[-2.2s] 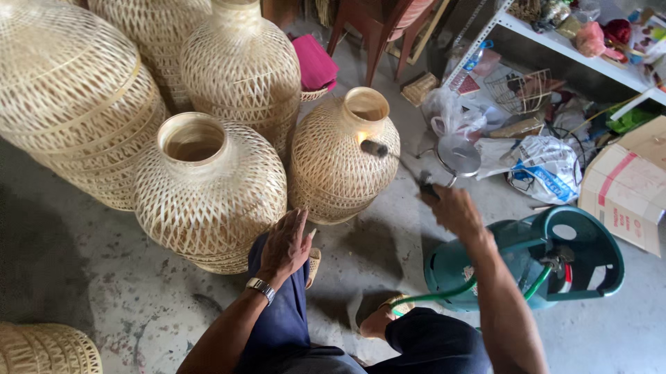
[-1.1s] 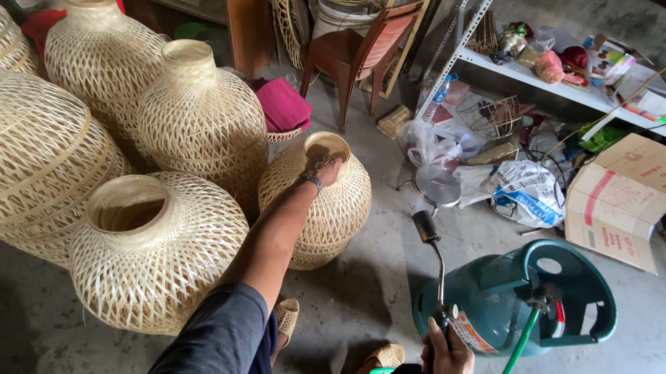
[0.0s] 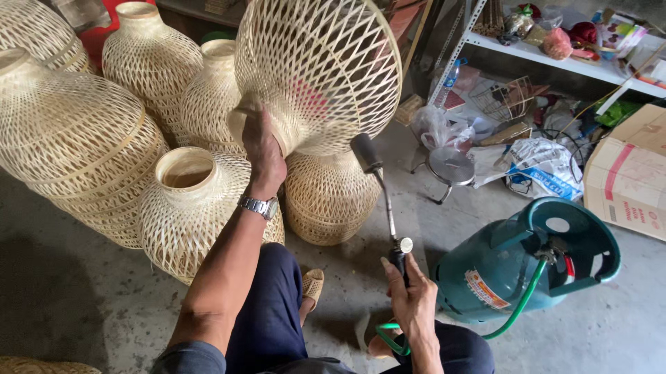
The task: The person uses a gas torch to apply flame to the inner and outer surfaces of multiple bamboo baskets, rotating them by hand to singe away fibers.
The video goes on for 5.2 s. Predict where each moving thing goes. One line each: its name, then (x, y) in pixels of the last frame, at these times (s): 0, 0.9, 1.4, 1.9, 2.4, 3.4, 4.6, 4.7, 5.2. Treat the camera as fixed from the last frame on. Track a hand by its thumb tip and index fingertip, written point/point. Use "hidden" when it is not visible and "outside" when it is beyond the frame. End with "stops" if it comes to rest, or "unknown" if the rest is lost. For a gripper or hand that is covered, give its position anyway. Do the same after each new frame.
gas torch with green hose: (390, 215) (407, 233) (397, 229) (408, 227) (399, 224) (414, 222) (425, 218) (401, 217) (426, 220)
woven bamboo basket: (310, 81) (303, 91) (306, 93) (308, 91) (314, 90) (320, 86) (328, 80) stops
left hand: (266, 117)/(261, 98) (256, 115)/(255, 107) (253, 113)/(259, 117) (254, 120)/(255, 107) (266, 124)/(266, 118) (272, 120)/(265, 104) (267, 103)/(267, 90) (265, 102)/(269, 98) (262, 107)/(260, 90)
right hand: (387, 267)/(394, 251) (398, 278)/(403, 268) (389, 278)/(395, 263) (404, 272)/(406, 265) (399, 270)/(400, 265) (405, 271)/(409, 260) (416, 269)/(413, 265) (407, 271)/(408, 262) (413, 270)/(412, 262)

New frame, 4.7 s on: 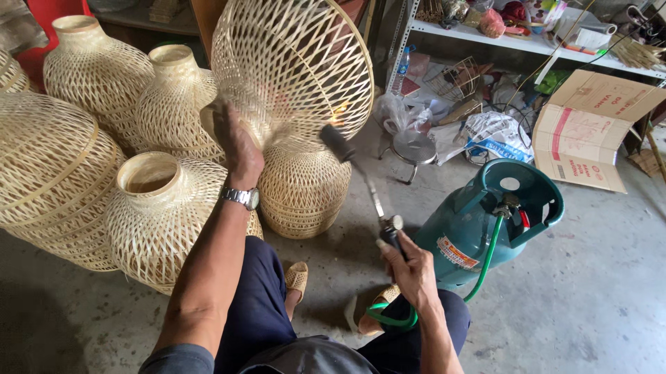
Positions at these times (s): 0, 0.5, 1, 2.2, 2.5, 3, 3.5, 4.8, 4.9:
gas torch with green hose: (374, 194) (397, 194) (377, 196) (390, 191) (382, 189) (373, 190) (369, 193) (382, 178) (388, 175)
woven bamboo basket: (288, 77) (292, 76) (289, 76) (283, 82) (274, 83) (259, 84) (264, 88) (263, 64) (263, 62)
left hand: (231, 102)/(234, 100) (228, 108)/(224, 92) (232, 108)/(234, 99) (224, 112)/(226, 98) (223, 115)/(219, 99) (244, 125)/(229, 103) (223, 124)/(218, 114) (258, 142)/(255, 143) (255, 143)/(251, 145)
right hand: (385, 242)/(385, 234) (391, 241)/(390, 235) (385, 241)/(385, 230) (393, 238)/(400, 220) (387, 240)/(392, 221) (381, 236)/(385, 220) (384, 240)/(385, 226) (396, 230)/(398, 216) (397, 230)/(401, 213)

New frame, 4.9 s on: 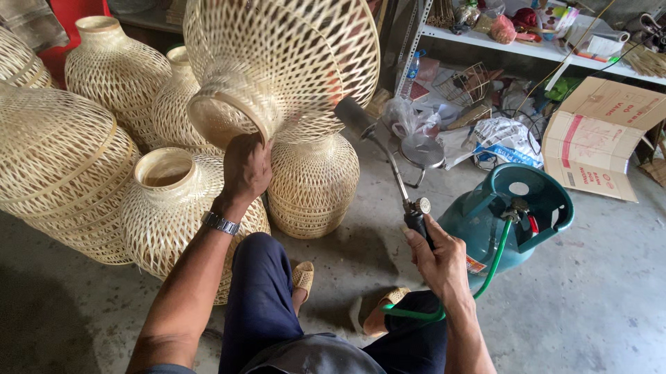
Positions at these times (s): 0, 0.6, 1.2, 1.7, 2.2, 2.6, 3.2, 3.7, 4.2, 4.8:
gas torch with green hose: (399, 179) (416, 164) (442, 130) (495, 131) (493, 139) (480, 148) (464, 166) (444, 150) (426, 155) (431, 200)
woven bamboo basket: (279, 66) (283, 66) (291, 70) (306, 123) (259, 163) (228, 135) (247, 91) (284, 113) (289, 115) (256, 99)
left hand: (269, 144)/(264, 147) (266, 146)/(267, 143) (262, 152)/(267, 137) (238, 151)/(243, 152) (185, 136)/(192, 139) (182, 144)/(204, 137) (204, 143)/(212, 135) (206, 130)/(209, 123) (208, 131)/(215, 124) (192, 112)/(194, 112)
right hand: (406, 233)/(410, 217) (424, 220)/(427, 204) (456, 188)/(459, 171) (539, 179)/(538, 188) (540, 187)/(533, 195) (528, 192)/(515, 195) (506, 213)/(493, 207) (471, 192)/(471, 200) (456, 188)/(461, 192) (476, 241)/(462, 234)

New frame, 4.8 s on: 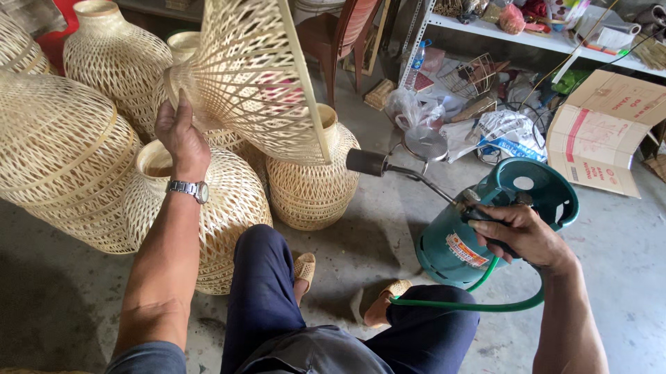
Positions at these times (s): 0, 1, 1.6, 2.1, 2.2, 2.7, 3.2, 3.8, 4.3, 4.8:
gas torch with green hose: (432, 187) (459, 127) (477, 135) (467, 155) (460, 155) (405, 156) (377, 155) (438, 170) (405, 178) (433, 110)
woven bamboo basket: (250, 83) (321, 160) (340, 189) (377, 228) (376, 233) (368, 149) (362, 129) (340, 96) (350, 66) (384, 83)
left hand: (182, 98)/(185, 97) (244, 137)/(251, 135) (307, 191)/(324, 185) (285, 214)/(299, 207) (299, 222)/(301, 210) (286, 146)/(280, 123) (275, 134)/(263, 106) (259, 119)/(249, 92) (257, 91)/(239, 66) (275, 96)/(261, 69)
right hand: (477, 229)/(463, 221) (487, 169)/(486, 184) (462, 188)/(461, 192) (457, 203)/(467, 209) (455, 206)/(467, 211) (423, 206)/(429, 202) (394, 201)/(401, 193) (439, 215)/(452, 209) (421, 219)/(435, 210) (439, 170)/(456, 154)

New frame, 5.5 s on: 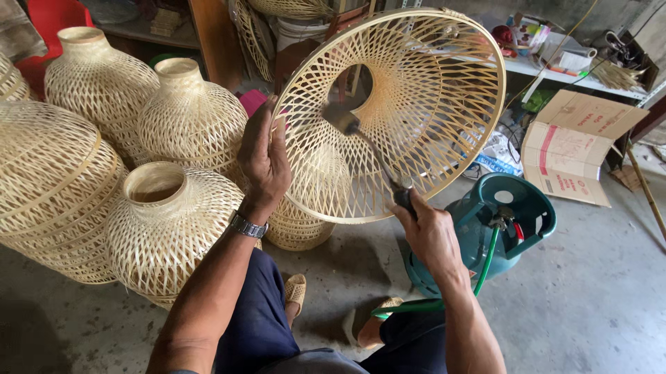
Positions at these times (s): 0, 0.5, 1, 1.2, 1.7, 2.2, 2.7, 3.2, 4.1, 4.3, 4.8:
gas torch with green hose: (379, 159) (393, 140) (365, 192) (365, 195) (429, 194) (442, 156) (389, 130) (407, 162) (396, 146) (364, 170) (358, 161)
woven bamboo basket: (385, 114) (381, 113) (361, 79) (350, 74) (329, 80) (343, 97) (379, 113) (367, 112) (373, 137) (370, 138) (358, 123)
left hand: (283, 125)/(270, 102) (281, 127)/(270, 105) (256, 101)/(242, 75) (245, 95)/(230, 71) (228, 101)/(211, 75) (243, 110)/(229, 82) (280, 118)/(270, 96) (268, 120)/(256, 96) (285, 137)/(275, 114) (286, 138)/(279, 116) (268, 137)/(256, 115)
right hand: (394, 205)/(406, 195) (405, 195)/(415, 187) (389, 237)/(400, 215) (392, 240)/(404, 217) (434, 248)/(446, 236) (439, 210)/(451, 201) (406, 188)/(412, 183) (417, 212)/(428, 206) (410, 200)/(416, 187) (383, 221)/(390, 203) (373, 214)/(378, 208)

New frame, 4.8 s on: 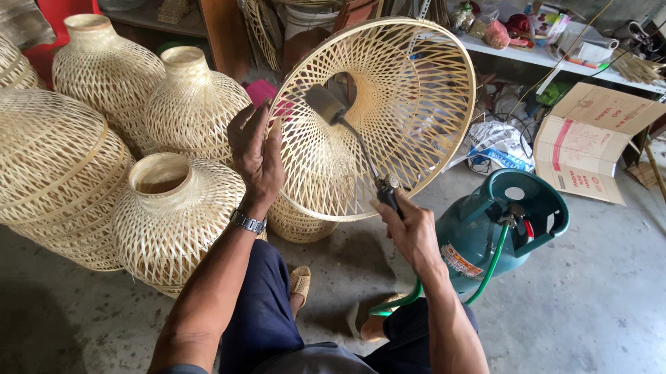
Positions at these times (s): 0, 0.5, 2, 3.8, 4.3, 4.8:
gas torch with green hose: (367, 156) (366, 201) (391, 175) hidden hidden (415, 199)
woven bamboo basket: (369, 117) (352, 94) (364, 247) outside outside outside
left hand: (277, 128)/(267, 107) (252, 105)/(240, 82) (309, 218)/(309, 210) outside outside outside
right hand: (381, 210)/(385, 204) (390, 249)/(398, 226) (404, 231)/(397, 237) unknown

